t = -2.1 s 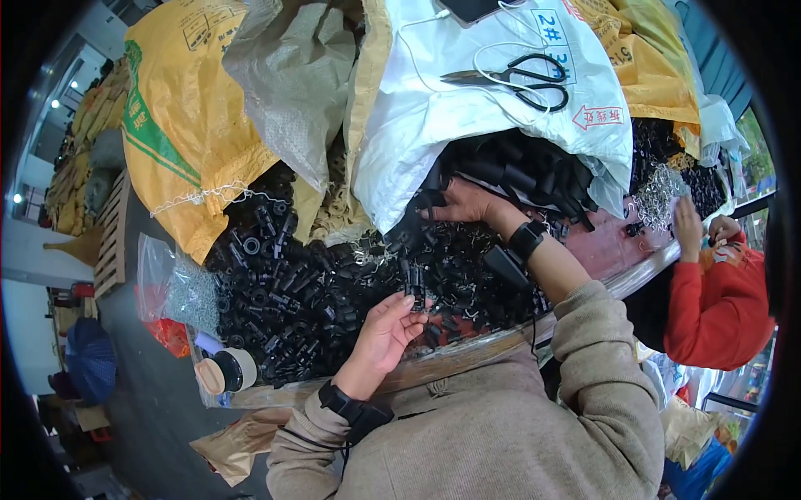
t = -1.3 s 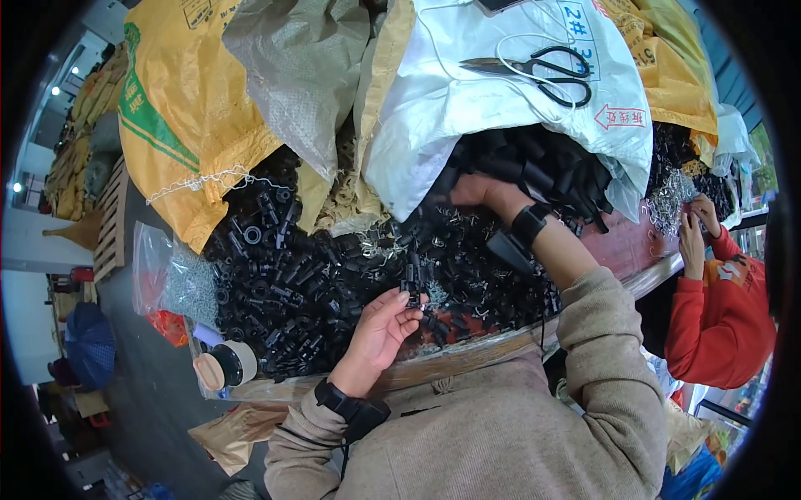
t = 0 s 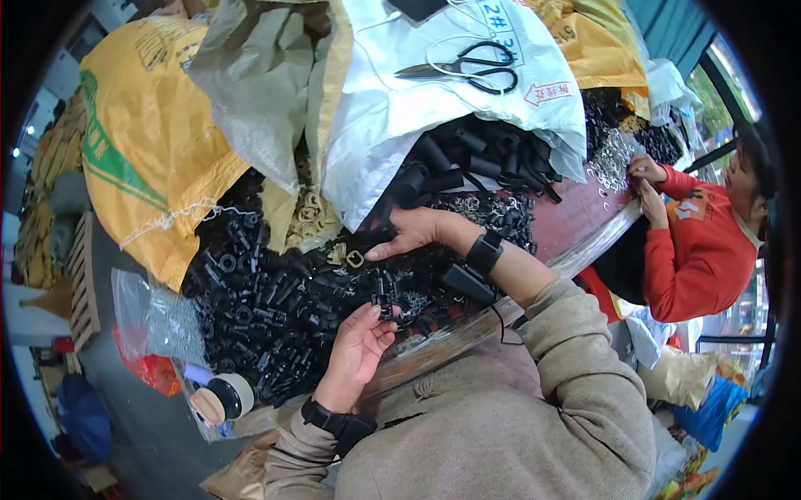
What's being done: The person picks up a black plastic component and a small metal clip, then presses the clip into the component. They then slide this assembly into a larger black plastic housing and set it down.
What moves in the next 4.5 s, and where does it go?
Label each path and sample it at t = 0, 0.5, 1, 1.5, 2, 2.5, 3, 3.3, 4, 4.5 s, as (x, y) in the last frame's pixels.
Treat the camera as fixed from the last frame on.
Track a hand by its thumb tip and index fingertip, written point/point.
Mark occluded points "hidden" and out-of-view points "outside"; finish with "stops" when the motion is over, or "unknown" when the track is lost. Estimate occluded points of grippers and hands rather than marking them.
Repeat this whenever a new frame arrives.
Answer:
black plastic component: (384, 297) (393, 295) (403, 302) (399, 307) (393, 310) (389, 309) (374, 325) (376, 330) (371, 320) (368, 317)
black tubular housing: (374, 232) (417, 200) stops
left hand: (373, 310)/(381, 304) (380, 305)/(389, 301) (392, 313)/(401, 309) (388, 319)/(397, 314) (382, 320)/(394, 315) (380, 323)/(387, 315) (369, 337)/(374, 324) (375, 342)/(378, 325) (368, 335)/(372, 321) (364, 332)/(368, 318)
right hand: (373, 255)/(372, 234) (544, 208)/(544, 204) (511, 209)/(512, 182) (502, 209)/(501, 182) (465, 218)/(455, 185) (466, 217)/(457, 191) (469, 262)/(467, 252) (464, 256)/(465, 249) (469, 266)/(470, 255) (440, 300)/(437, 291)

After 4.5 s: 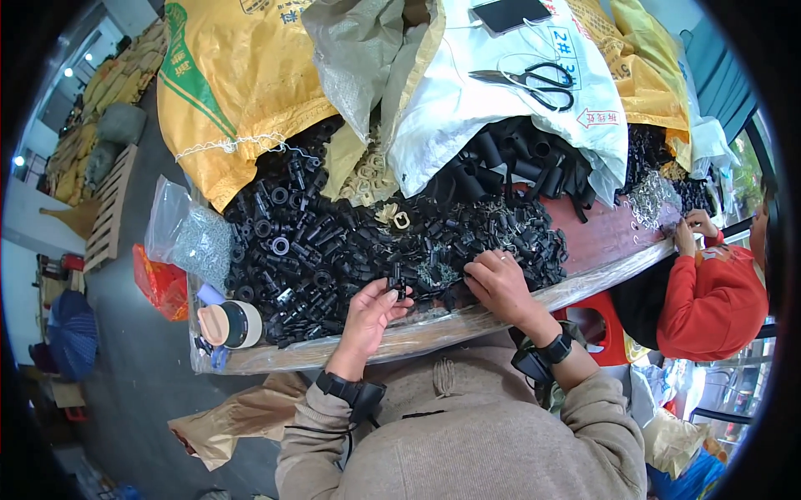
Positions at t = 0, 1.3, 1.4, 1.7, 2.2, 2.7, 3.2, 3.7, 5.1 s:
black plastic component: (398, 281) (401, 278) (402, 278) (418, 281) (439, 332) (439, 332) (417, 278) (429, 275) (455, 287)
beige square clip: (402, 220) (417, 283) (418, 283) (436, 279) (448, 320) (448, 320) (415, 289) (431, 289) (454, 279)
left hand: (391, 294)/(398, 282) (392, 287)/(406, 276) (393, 287)/(408, 277) (409, 291)/(420, 280) (426, 319)/(444, 323) (426, 314)/(442, 326) (411, 295)/(419, 288) (425, 294)/(424, 284) (451, 285)/(460, 287)
right hand: (470, 281)/(470, 270) (427, 285)/(422, 271) (427, 288)/(422, 273) (439, 289)/(436, 272) (462, 329)/(451, 311) (465, 331)/(449, 310) (508, 259)/(508, 238) (514, 243)/(520, 238) (467, 289)/(467, 276)

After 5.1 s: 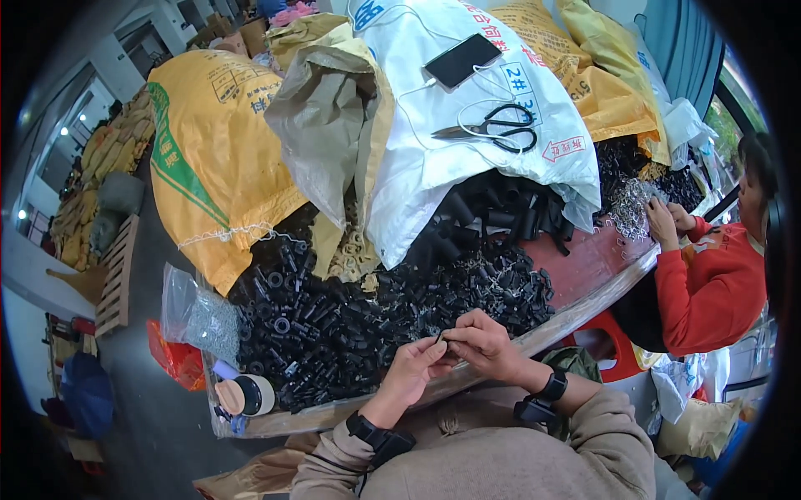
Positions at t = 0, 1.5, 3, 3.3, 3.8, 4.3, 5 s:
black tubular housing: (443, 245) (476, 340) (476, 361) (528, 324) (477, 374) (556, 369) hidden
left hand: (440, 343)/(450, 343) (441, 346)/(446, 337) (459, 352)/(432, 309) (459, 355)/(447, 318) (458, 320)/(464, 296) (410, 314)/(403, 299) (327, 291)/(324, 285)
right hand: (454, 345)/(452, 334) (485, 353)/(468, 331) (469, 391)/(450, 333) (549, 353)/(506, 297) (494, 402)/(454, 363) (564, 375)/(546, 364) (519, 374)/(508, 351)

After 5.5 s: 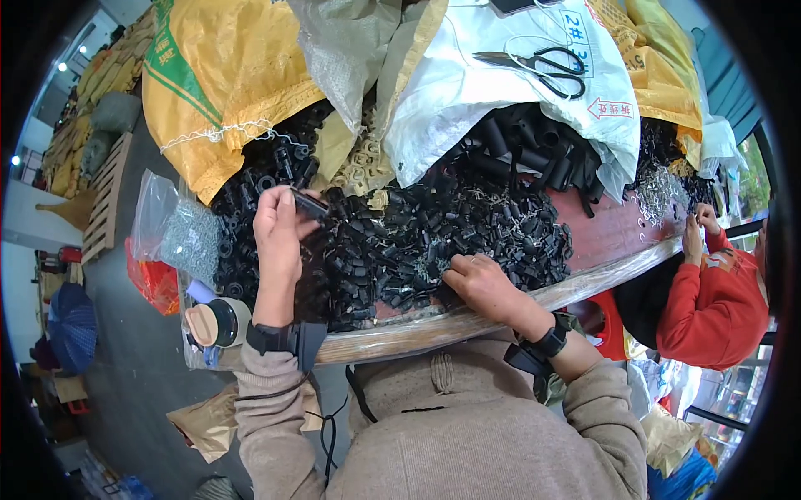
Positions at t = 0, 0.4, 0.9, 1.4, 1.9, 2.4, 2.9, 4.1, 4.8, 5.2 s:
black plastic component: (308, 204) (400, 278) (409, 277) (412, 263) (423, 279) (421, 270) (423, 270) (449, 282) (453, 288) (450, 290)
left hand: (291, 190)/(296, 192) (375, 263)/(393, 262) (401, 266)/(414, 249) (422, 269)/(426, 255) (443, 280)/(438, 276) (441, 273)/(438, 273) (441, 274)/(441, 277) (441, 288)/(454, 279) (442, 302)/(455, 293) (441, 305)/(456, 296)
right hand: (456, 288)/(456, 282) (454, 284)/(457, 281) (452, 280)/(452, 275) (450, 273)/(450, 280) (446, 273)/(446, 282) (449, 273)/(450, 276) (456, 278)/(460, 277) (457, 310)/(465, 303) (454, 312)/(462, 308) (452, 314)/(460, 311)

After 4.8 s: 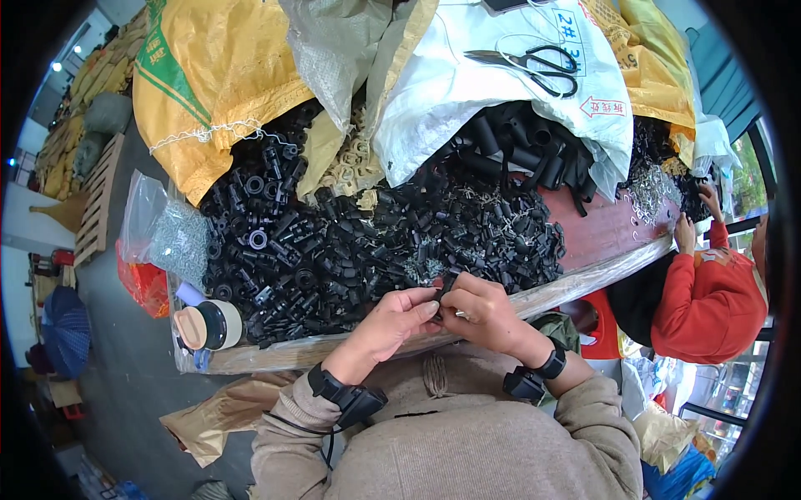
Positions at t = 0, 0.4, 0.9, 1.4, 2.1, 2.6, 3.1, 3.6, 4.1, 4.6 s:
black plastic component: (446, 287) (442, 289) (437, 296) (427, 287) (428, 280) (426, 282) (432, 286) stops
left hand: (434, 302)/(447, 293) (433, 305)/(448, 296) (434, 303)/(447, 296) (414, 291)/(428, 279) (419, 292)/(431, 279) (419, 295)/(430, 282) (422, 301)/(430, 288) (426, 304)/(434, 289) (423, 303)/(430, 290) (423, 302)/(437, 291)
right hand: (446, 312)/(455, 308) (444, 315)/(452, 311) (446, 307)/(448, 304) (448, 309)/(448, 294) (438, 308)/(433, 296) (439, 315)/(436, 293) (447, 324)/(440, 300) stops

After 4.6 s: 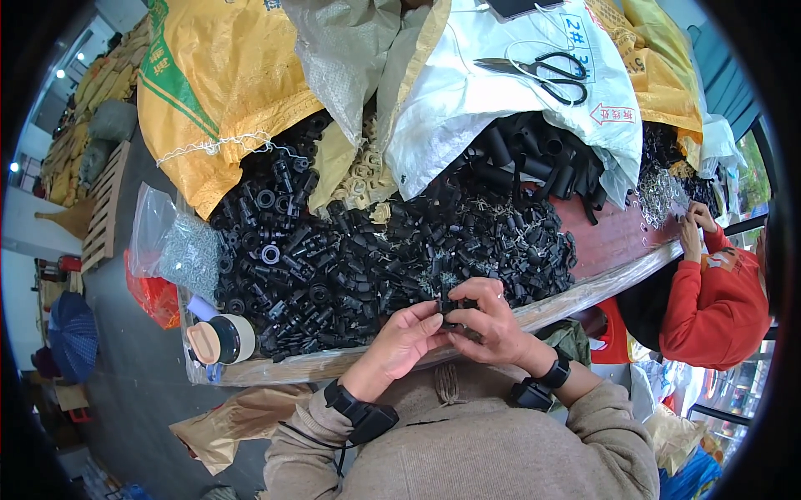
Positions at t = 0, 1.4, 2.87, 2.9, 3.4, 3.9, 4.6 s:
black plastic component: (447, 305) (452, 316) (452, 316) (452, 316) (451, 317) (428, 302) (422, 297)
left hand: (437, 317)/(450, 305) (440, 325)/(449, 317) (439, 326)/(446, 316) (439, 326)/(446, 316) (438, 324)/(447, 314) (419, 312)/(431, 301) (411, 304)/(423, 295)
right hand: (457, 334)/(456, 317) (458, 346)/(455, 324) (453, 347)/(455, 323) (453, 348)/(455, 322) (466, 351)/(460, 325) (480, 297)/(481, 276) (496, 264)/(501, 250)

